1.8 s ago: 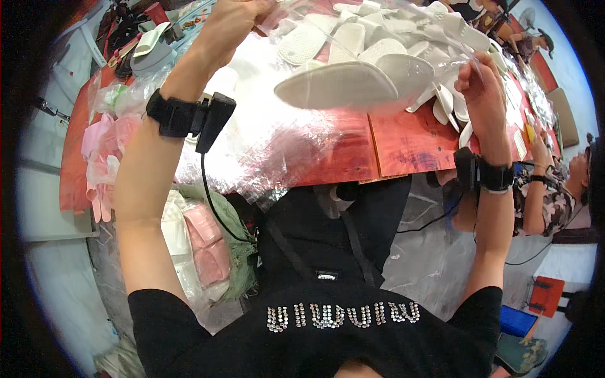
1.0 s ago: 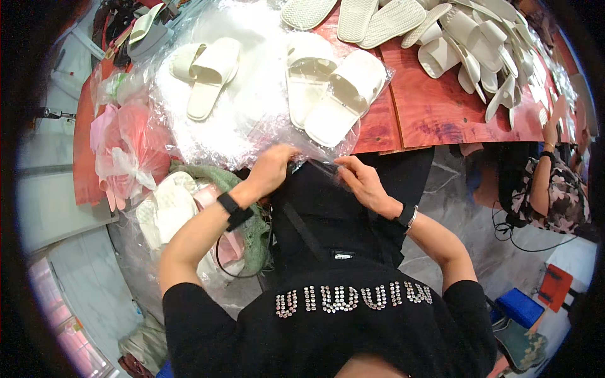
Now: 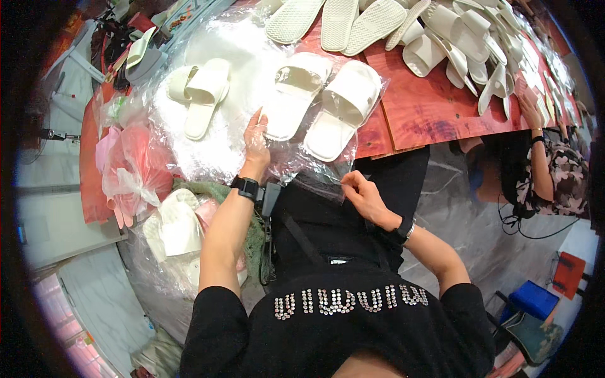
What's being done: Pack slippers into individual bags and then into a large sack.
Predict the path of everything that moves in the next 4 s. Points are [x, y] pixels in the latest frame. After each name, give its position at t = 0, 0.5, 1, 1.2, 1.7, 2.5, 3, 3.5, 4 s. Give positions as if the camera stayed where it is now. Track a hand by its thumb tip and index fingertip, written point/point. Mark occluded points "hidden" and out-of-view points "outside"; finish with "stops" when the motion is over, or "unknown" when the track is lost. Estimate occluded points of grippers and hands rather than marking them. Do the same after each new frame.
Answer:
pair of white slippers in a clear bag: [320, 106] [331, 107] [329, 104] [335, 95] [349, 105] [364, 142] [161, 239] [176, 249] [208, 252]
large green woven sack: [227, 232] [227, 232] [227, 232] [227, 232] [227, 232] [227, 232] [227, 232] [236, 250] [239, 233]
left hand: [268, 116]/[267, 106] [262, 142]/[262, 130] [311, 155]/[318, 129] [309, 115]/[318, 102] [369, 156]/[355, 104] [384, 157]/[401, 131] [139, 246]/[133, 226] [212, 273]/[205, 263] [246, 292]/[245, 291]
right hand: [345, 186]/[345, 181] [353, 194]/[351, 169] [360, 119]/[350, 121] [391, 89]/[381, 87] [401, 104]/[388, 103] [398, 124]/[378, 129] [237, 129]/[219, 87] [246, 228]/[241, 222] [258, 211]/[246, 204]

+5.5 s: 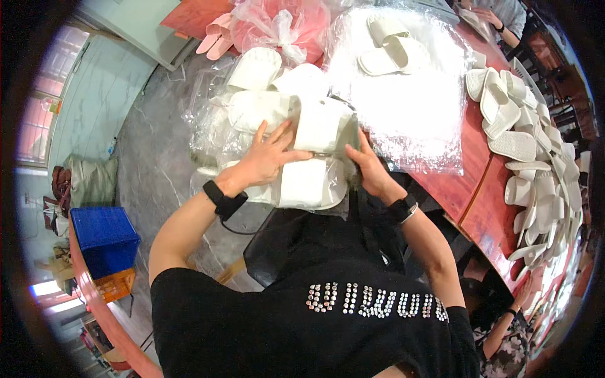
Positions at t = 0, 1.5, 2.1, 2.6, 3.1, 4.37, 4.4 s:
pair of white slippers in a clear bag: [293, 151] [284, 146] [302, 150] [320, 184] stops
large green woven sack: [340, 151] [335, 155] [342, 162] [335, 134] stops
left hand: [287, 163]/[305, 155] [295, 189]/[310, 165] [324, 152]/[338, 131] [458, 237]/[477, 238] [418, 194]/[436, 178] [383, 173]/[415, 162] [382, 174]/[415, 162]
right hand: [348, 145]/[351, 126] [345, 167]/[332, 165] [353, 208]/[347, 190] [413, 239]/[414, 229] [429, 246]/[435, 241] [454, 236]/[443, 234] [455, 238]/[444, 236]

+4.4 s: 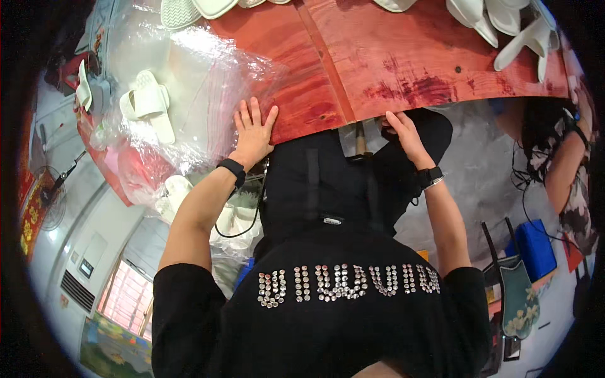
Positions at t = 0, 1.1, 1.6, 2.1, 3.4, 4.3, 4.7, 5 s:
left hand: [270, 146]/[274, 107] [257, 203]/[253, 206] [278, 207]/[278, 204] [269, 210]/[271, 211] [260, 229]/[261, 227] [254, 223]/[254, 220] [263, 213]/[263, 210] [245, 217]/[243, 214]
right hand: [392, 113]/[384, 114] [433, 140]/[432, 138] [298, 211]/[298, 197] [283, 196]/[287, 192] [268, 210]/[267, 200] [265, 230]/[266, 219] [275, 213]/[277, 212] [275, 214]/[275, 210]

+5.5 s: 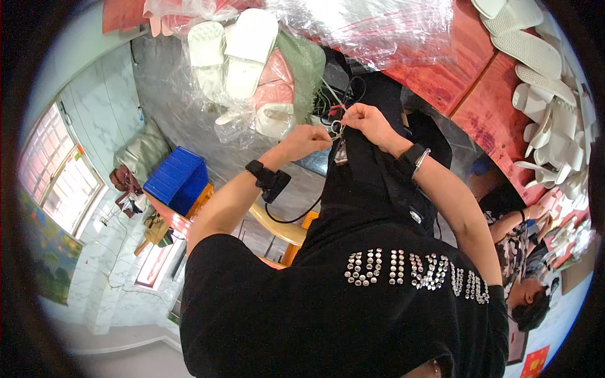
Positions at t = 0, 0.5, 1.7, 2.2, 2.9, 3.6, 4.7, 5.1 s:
left hand: [327, 145]/[326, 145] [325, 157]/[326, 156] [316, 149]/[319, 147] [333, 161]/[336, 160] [333, 148]/[336, 147] [296, 99]/[295, 90] [356, 141]/[358, 138] [360, 155]/[359, 145]
right hand: [345, 122]/[345, 120] [332, 128]/[327, 122] [336, 120]/[342, 123] [344, 125]/[346, 127] [365, 108]/[367, 111] [350, 127]/[351, 117] [367, 148]/[361, 150] [381, 149]/[378, 145]

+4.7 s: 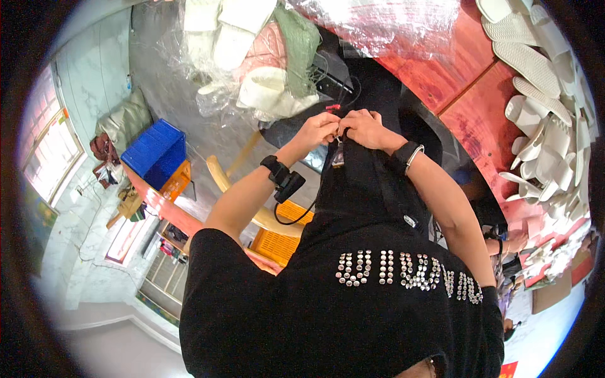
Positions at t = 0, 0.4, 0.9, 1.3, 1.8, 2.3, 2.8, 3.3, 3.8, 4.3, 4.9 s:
wooden chair with black seat: [288, 134] [288, 134] [288, 134] [288, 134] [288, 134] [288, 134] [288, 134] [288, 134] [324, 152] [331, 136] [331, 136]
left hand: [337, 126]/[340, 124] [340, 142]/[340, 132] [342, 173]/[346, 165] [361, 146]/[363, 155] [372, 42]/[377, 39] [361, 165]/[362, 157] [379, 236]/[377, 230] [362, 240]/[361, 233] [366, 242]/[366, 236] [284, 246]/[284, 238] [218, 216]/[218, 209]
right hand: [348, 136]/[341, 137] [362, 136]/[359, 132] [364, 181]/[365, 155] [432, 193]/[432, 184] [456, 167]/[453, 158] [473, 198]/[472, 189] [454, 204]/[454, 196] [446, 213]/[445, 210] [327, 290]/[319, 284] [277, 289]/[270, 282] [196, 281]/[191, 276]

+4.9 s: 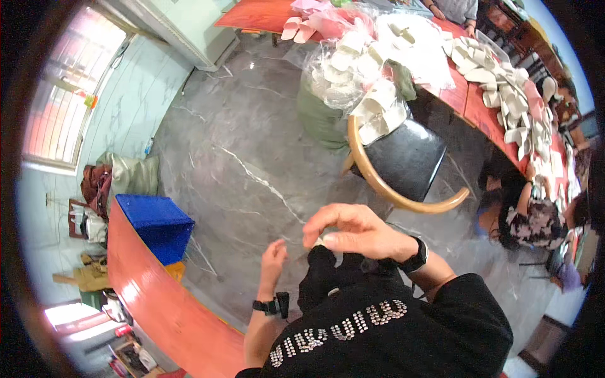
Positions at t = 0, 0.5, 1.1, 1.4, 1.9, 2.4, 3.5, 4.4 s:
pair of white slippers in a clear bag: [380, 112] [380, 112] [380, 112] [381, 111] [385, 132] [387, 131] [382, 123] [384, 126]
left hand: [284, 248]/[284, 240] [271, 165]/[276, 160] [279, 96]/[284, 97] [296, 96]/[300, 98] [321, 69]/[327, 66] [371, 71]/[377, 62] [353, 78]/[368, 69] [381, 114]/[382, 106]
right hand: [328, 243]/[308, 233] [284, 110]/[280, 108] [334, 88]/[346, 100] [362, 117]/[373, 135] [382, 144]/[387, 150] [383, 138]/[383, 140] [373, 135]/[381, 149] [374, 155]/[377, 163]

